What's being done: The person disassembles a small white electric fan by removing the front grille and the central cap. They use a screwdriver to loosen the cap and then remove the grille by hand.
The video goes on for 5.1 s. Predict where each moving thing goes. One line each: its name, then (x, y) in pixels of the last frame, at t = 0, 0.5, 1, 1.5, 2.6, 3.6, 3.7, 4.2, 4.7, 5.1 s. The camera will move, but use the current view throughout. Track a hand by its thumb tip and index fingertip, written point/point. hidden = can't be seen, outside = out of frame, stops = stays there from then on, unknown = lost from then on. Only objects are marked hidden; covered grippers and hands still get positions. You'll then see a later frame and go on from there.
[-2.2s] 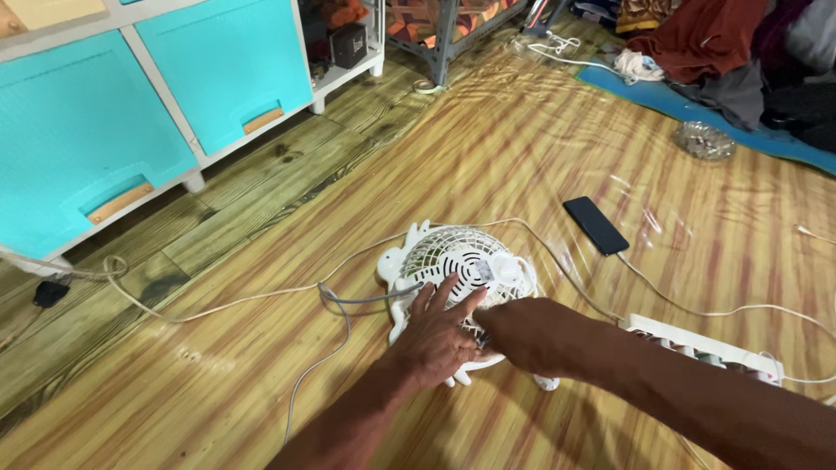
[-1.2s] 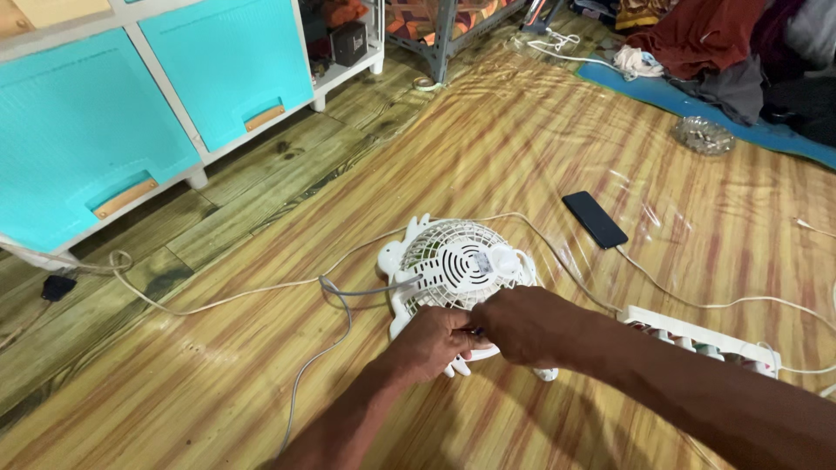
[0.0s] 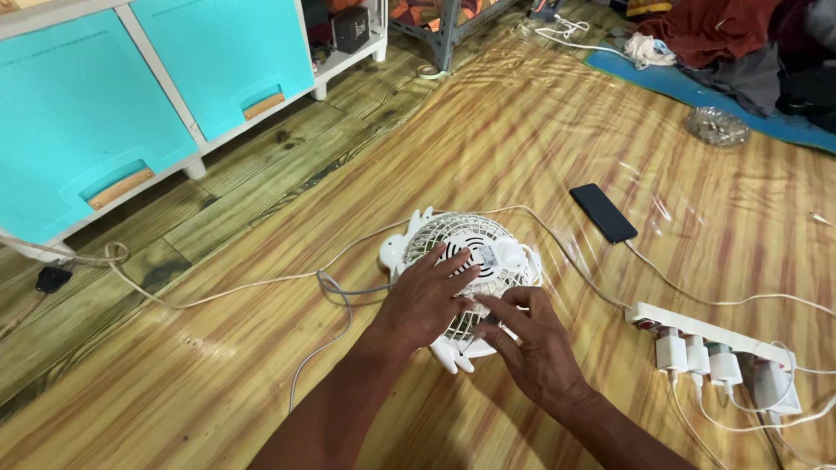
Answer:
thin screwdriver: (486, 322) (475, 339) (485, 328) (477, 335) (475, 338) hidden hidden hidden hidden (482, 345)
left hand: (470, 306)/(475, 269) (471, 305)/(475, 269) (455, 294)/(441, 254) (454, 296)/(440, 254) (453, 293)/(439, 253) (456, 294)/(442, 255) (456, 293)/(442, 254) (428, 277)/(419, 242) (420, 271)/(414, 267) (423, 268)/(412, 267)
right hand: (482, 329)/(483, 298) (484, 336)/(476, 311) (488, 321)/(487, 303) (484, 334)/(477, 311) (481, 323)/(507, 325) (495, 348)/(503, 347) (495, 358)/(501, 349) (492, 355)/(497, 347) (494, 352)/(496, 348) (495, 340)/(502, 337)

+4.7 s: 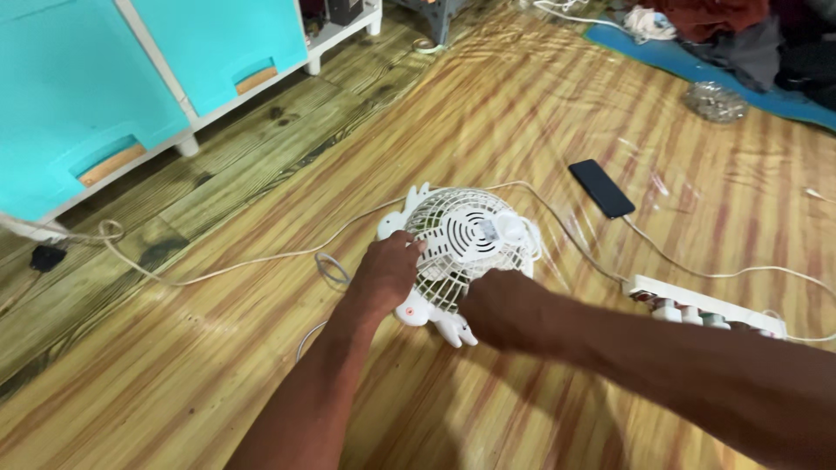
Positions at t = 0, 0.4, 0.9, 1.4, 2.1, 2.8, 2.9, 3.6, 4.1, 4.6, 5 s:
right hand: (495, 325)/(498, 321) (497, 313)/(503, 310) (499, 317)/(509, 313) (503, 304)/(507, 302) (504, 316)/(507, 316) (497, 316)/(497, 306) (492, 312)/(502, 302) (507, 318)/(511, 316) (503, 314)/(509, 313) (502, 315)/(510, 314) (495, 317)/(495, 307)

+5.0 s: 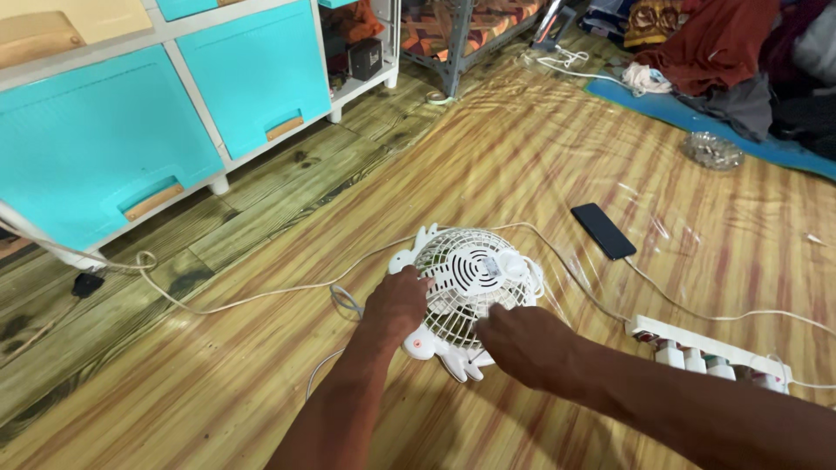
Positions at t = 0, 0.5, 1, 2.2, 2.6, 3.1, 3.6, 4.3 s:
thin screwdriver: (479, 352) (479, 357) hidden (494, 333) (499, 331) (496, 322) (482, 323) (480, 345)
left hand: (429, 277)/(415, 284) (428, 282)/(415, 276) (416, 287)/(428, 259) (438, 300)/(453, 269) (443, 299)/(452, 268) (483, 359)/(482, 333) (493, 355)/(495, 330) (435, 284)/(415, 268)
right hand: (498, 353)/(498, 344) (497, 352)/(495, 341) (475, 345)/(470, 330) (502, 330)/(492, 310) (504, 328)/(497, 308) (496, 329)/(491, 297) (492, 330)/(489, 321) (499, 343)/(489, 335)

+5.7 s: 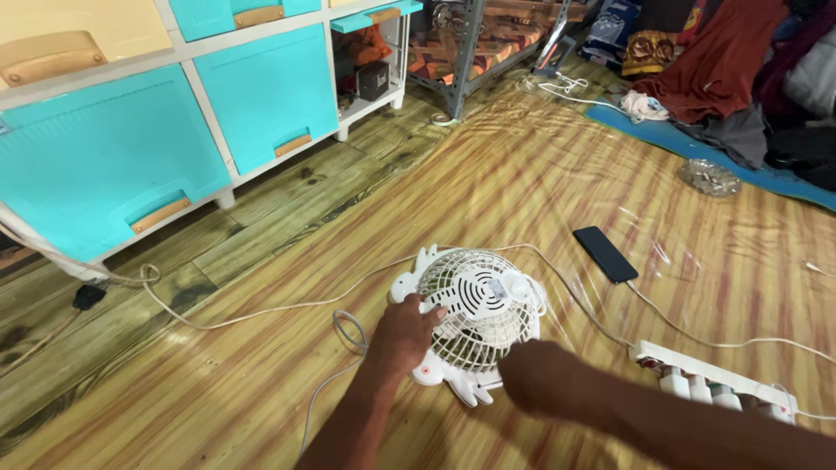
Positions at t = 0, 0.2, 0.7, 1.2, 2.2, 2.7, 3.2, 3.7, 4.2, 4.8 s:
thin screwdriver: (495, 383) (489, 382) (496, 382) (503, 381) (510, 371) (514, 369) (488, 362) (517, 370) (517, 359) (524, 362)
left hand: (443, 308)/(422, 302) (444, 310)/(421, 308) (445, 311)/(422, 319) (441, 312)/(428, 330) (444, 386)/(447, 380) (443, 382)/(441, 384) (487, 374)/(480, 363) (443, 329)/(431, 308) stops
right hand: (524, 391)/(531, 390) (518, 388)/(518, 374) (520, 386)/(526, 376) (528, 386)/(541, 380) (532, 364)/(538, 364) (539, 376)/(548, 376) (516, 375)/(520, 371) (539, 376)/(548, 375) (542, 360)/(545, 358) (553, 361)/(553, 357)

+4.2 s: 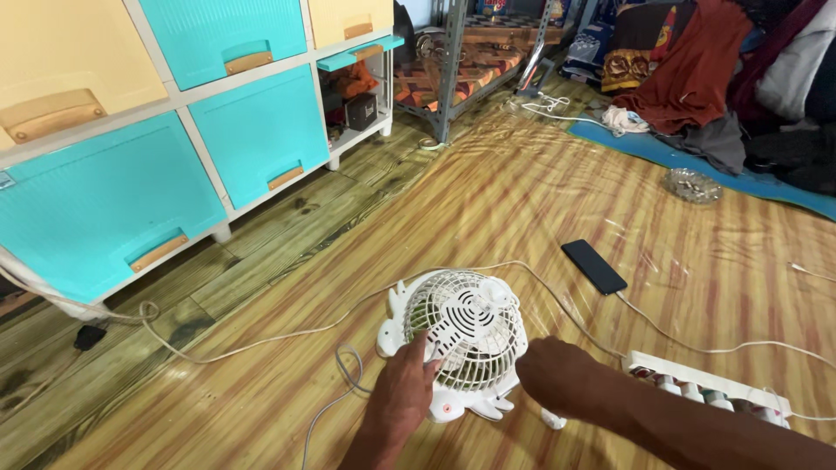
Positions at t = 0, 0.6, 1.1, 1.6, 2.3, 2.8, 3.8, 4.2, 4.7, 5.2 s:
thin screwdriver: (513, 385) (521, 388) (518, 387) (520, 389) (523, 392) (490, 387) (489, 408) (485, 404) (488, 408) (480, 407)
left hand: (437, 363)/(423, 334) (436, 364)/(423, 339) (437, 365)/(424, 341) (439, 367)/(425, 344) (441, 368)/(425, 344) (441, 369)/(426, 350) (450, 387)/(439, 358) (446, 385)/(441, 360) (449, 383)/(443, 356) (443, 378)/(439, 353)
right hand: (539, 386)/(541, 383) (549, 386)/(549, 382) (536, 384)/(543, 376) (535, 387)/(529, 373) (546, 391)/(553, 389) (518, 387)/(517, 385) (513, 411)/(518, 408) (501, 403)/(504, 400) (501, 403)/(506, 404) (513, 421)/(528, 411)

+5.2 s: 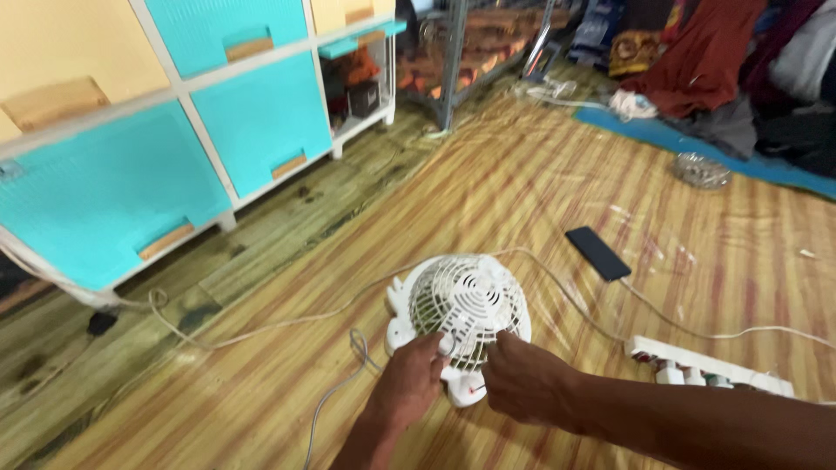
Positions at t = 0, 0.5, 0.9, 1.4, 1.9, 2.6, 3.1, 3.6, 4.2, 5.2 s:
thin screwdriver: (481, 386) (486, 383) (490, 380) (480, 382) (480, 392) (488, 387) (499, 366) (495, 370) (493, 378) (500, 370)
left hand: (444, 358)/(441, 335) (492, 382)/(494, 364) (464, 366)/(448, 321) (451, 356)/(447, 333) (452, 358)/(447, 337) (454, 357)/(447, 334) (455, 363)/(448, 339) (453, 360)/(447, 339) (452, 358)/(444, 338) (463, 365)/(450, 331)
right hand: (513, 400)/(528, 390) (481, 365)/(482, 348) (500, 380)/(515, 382) (505, 380)/(508, 373) (512, 399)/(518, 388) (518, 393)/(526, 380) (494, 363)/(495, 338) (500, 376)/(498, 349) (503, 373)/(496, 349) (507, 364)/(530, 357)

